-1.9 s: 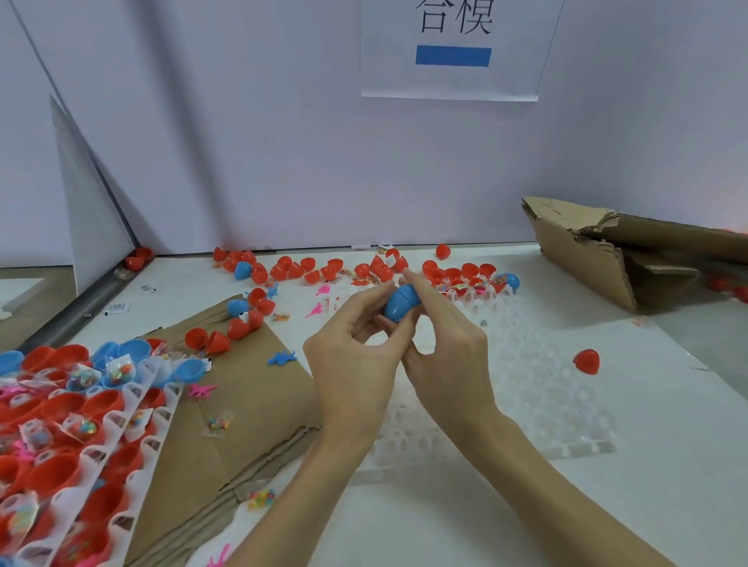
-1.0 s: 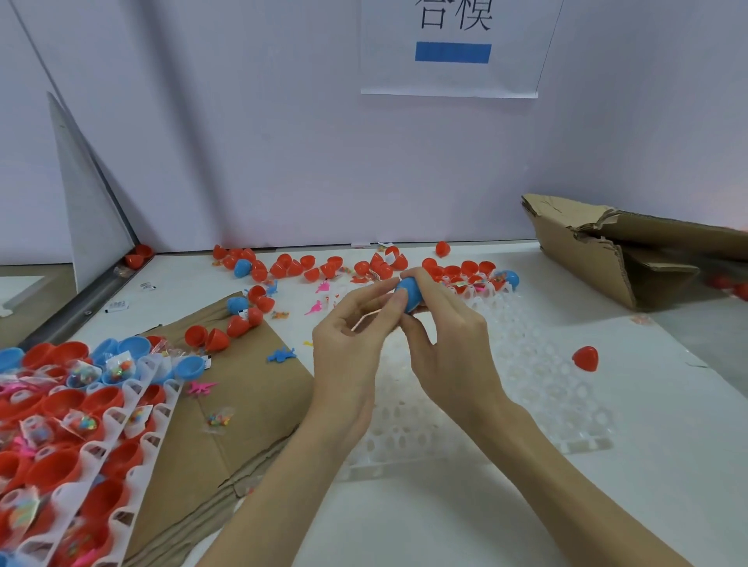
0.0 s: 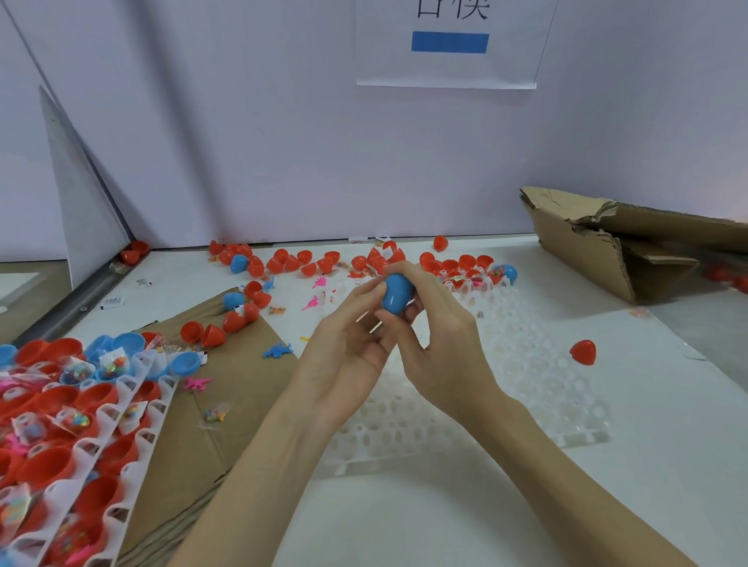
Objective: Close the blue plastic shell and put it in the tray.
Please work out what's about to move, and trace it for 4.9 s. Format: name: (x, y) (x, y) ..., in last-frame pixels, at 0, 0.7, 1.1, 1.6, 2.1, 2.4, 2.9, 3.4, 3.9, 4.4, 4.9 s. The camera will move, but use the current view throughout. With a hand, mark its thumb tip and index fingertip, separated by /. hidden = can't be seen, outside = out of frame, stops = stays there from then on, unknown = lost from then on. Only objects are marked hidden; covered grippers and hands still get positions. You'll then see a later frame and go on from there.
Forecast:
left hand: (387, 286)/(405, 278) (374, 285)/(403, 284) (379, 284)/(392, 293) (377, 289)/(389, 282) (383, 283)/(387, 269) (383, 292)/(381, 280) (368, 286)/(372, 278) (381, 293)/(379, 288) (388, 297)/(380, 269) (391, 297)/(385, 270) (396, 296)/(392, 279)
right hand: (388, 308)/(394, 270) (403, 295)/(385, 271) (403, 288)/(398, 274) (416, 282)/(409, 261) (413, 279)/(411, 257) (405, 287)/(402, 260) (403, 289)/(402, 265) (394, 299)/(394, 269) (403, 295)/(402, 263) (409, 293)/(409, 257) (387, 316)/(403, 273)

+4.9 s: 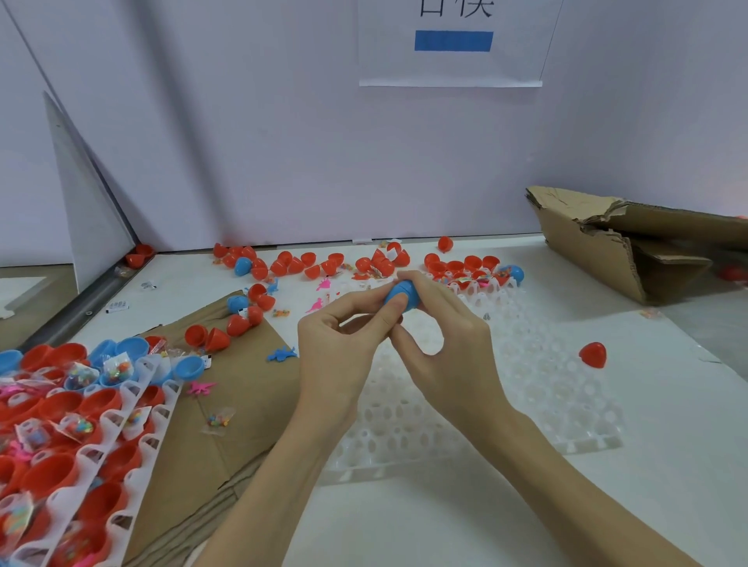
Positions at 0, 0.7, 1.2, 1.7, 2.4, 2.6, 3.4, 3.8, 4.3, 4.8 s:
left hand: (401, 299)/(397, 282) (416, 301)/(405, 286) (412, 309)/(402, 292) (422, 318)/(408, 295) (391, 289)/(412, 297) (391, 292)/(413, 302) (387, 282)/(426, 292) (382, 283)/(423, 303) (384, 273)/(421, 289) (383, 279)/(422, 290)
right hand: (392, 320)/(408, 275) (399, 314)/(411, 275) (395, 321)/(413, 269) (396, 325)/(404, 280) (395, 309)/(398, 268) (398, 310)/(396, 275) (390, 316)/(386, 275) (389, 311)/(394, 272) (384, 311)/(394, 260) (396, 306)/(400, 261)

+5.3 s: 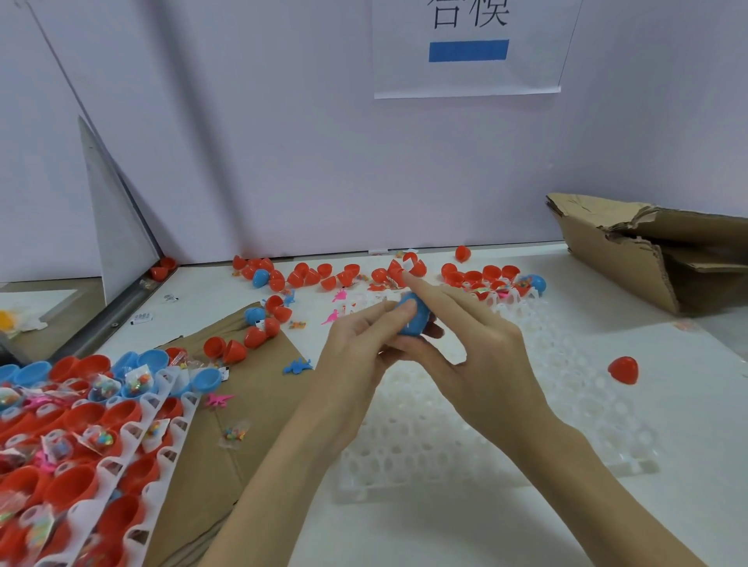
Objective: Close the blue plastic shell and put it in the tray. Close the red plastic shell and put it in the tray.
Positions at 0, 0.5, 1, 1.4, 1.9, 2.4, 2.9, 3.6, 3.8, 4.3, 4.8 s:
blue plastic egg shell: (413, 314) (410, 312) (302, 298) (271, 338) stops
red plastic egg shell: hidden hidden hidden hidden hidden hidden hidden (411, 330) (404, 316) (407, 313) (415, 325)
left hand: (409, 299)/(432, 313) (388, 285)/(434, 305) (293, 275)/(355, 288) (371, 299)/(395, 328) (375, 300)/(399, 331) (371, 298)/(397, 329) (372, 300)/(398, 331) (399, 313)/(403, 312) (389, 321)/(399, 318) (394, 317)/(402, 315) (410, 320)/(418, 313)
right hand: (400, 333)/(410, 277) (401, 330)/(411, 282) (409, 326)/(430, 263) (466, 314)/(457, 299) (462, 297)/(461, 277) (457, 289)/(461, 270) (449, 283)/(455, 270) (414, 331)/(406, 315) (403, 337)/(396, 318) (408, 332)/(401, 314) (422, 324)/(420, 311)

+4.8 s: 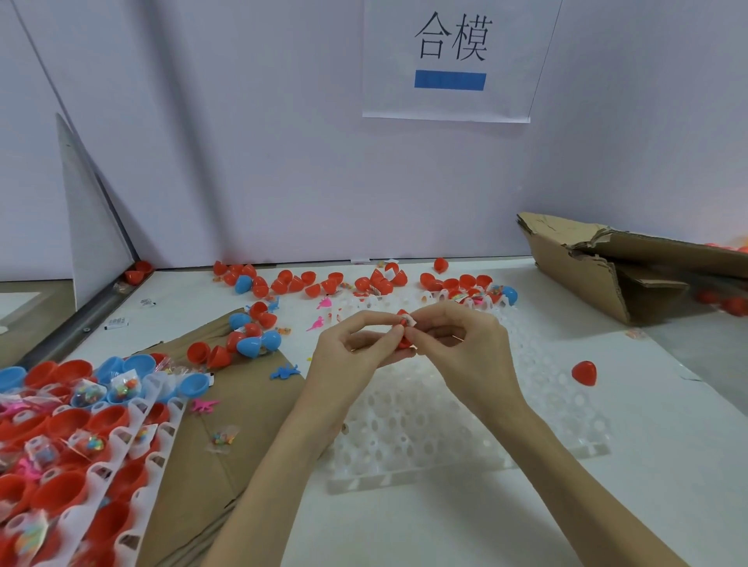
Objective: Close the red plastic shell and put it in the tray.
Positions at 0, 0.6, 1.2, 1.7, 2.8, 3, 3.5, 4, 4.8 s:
red plastic egg shell: (403, 331) (402, 331) (399, 319) (397, 322) (405, 315) (401, 311) stops
left hand: (399, 327)/(405, 320) (407, 328)/(402, 315) (403, 324)/(396, 312) (404, 334)/(399, 324) (404, 319)/(404, 309) (386, 304)/(398, 307) (394, 306)/(396, 311) (395, 312)/(394, 303) (388, 304)/(393, 301)
right hand: (409, 330)/(407, 318) (406, 327)/(407, 321) (416, 309)/(415, 286) (405, 326)/(400, 295) (406, 317)/(411, 287) (413, 306)/(413, 285) (412, 307)/(415, 292) (406, 313)/(411, 291) (409, 316)/(402, 287)

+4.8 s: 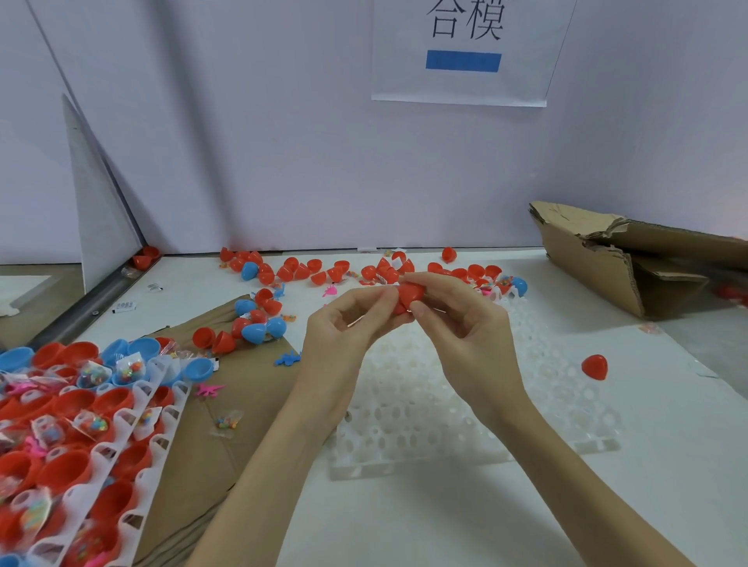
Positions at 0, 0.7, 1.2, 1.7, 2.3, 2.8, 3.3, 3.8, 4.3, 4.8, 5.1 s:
left hand: (394, 292)/(399, 289) (381, 298)/(390, 289) (383, 298)/(392, 288) (390, 304)/(398, 285) (396, 299)/(397, 286) (406, 302)/(411, 293) (407, 309)/(410, 305) (397, 297)/(413, 298) (388, 294)/(407, 303) (401, 293)/(407, 304) (397, 298)/(400, 303)
right hand: (415, 305)/(408, 275) (407, 311)/(402, 283) (407, 309)/(404, 279) (413, 308)/(410, 278) (417, 306)/(414, 268) (399, 318)/(418, 271) (408, 324)/(407, 285) (403, 314)/(412, 274) (390, 323)/(401, 280) (411, 318)/(408, 285) (404, 320)/(404, 281)

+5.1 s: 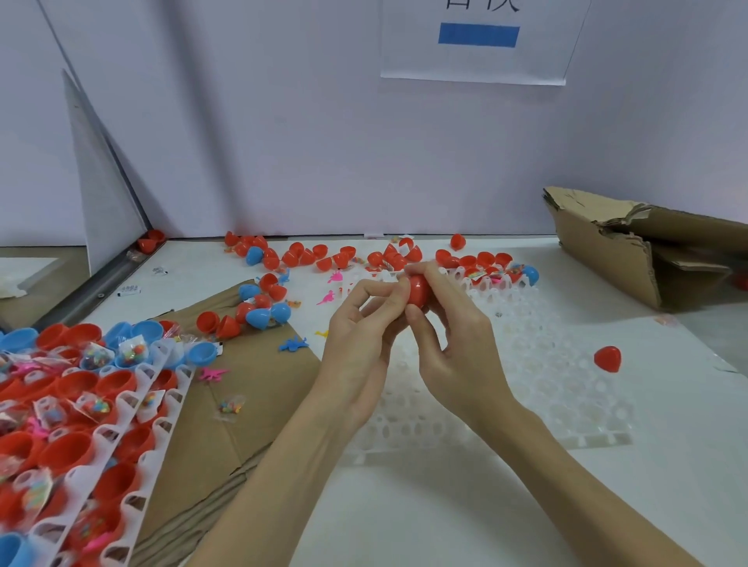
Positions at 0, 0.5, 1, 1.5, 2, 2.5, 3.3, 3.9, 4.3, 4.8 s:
red plastic egg shell: (416, 292) (422, 291) (416, 290) (423, 284) (416, 291) (501, 223) hidden hidden hidden hidden
left hand: (405, 284)/(408, 290) (403, 281)/(413, 285) (404, 276)/(414, 279) (409, 276)/(422, 277) (404, 287)/(418, 289) (361, 265)/(395, 288) (365, 270)/(395, 300) (369, 272)/(401, 303) (370, 275)/(403, 303) (376, 278)/(405, 304)
right hand: (412, 307)/(412, 266) (412, 299)/(415, 267) (397, 305)/(418, 252) (406, 300)/(420, 263) (403, 308)/(417, 258) (511, 213)/(481, 220) (492, 254)/(484, 239) (469, 270)/(461, 246) (467, 269)/(464, 249) (465, 269)/(467, 251)

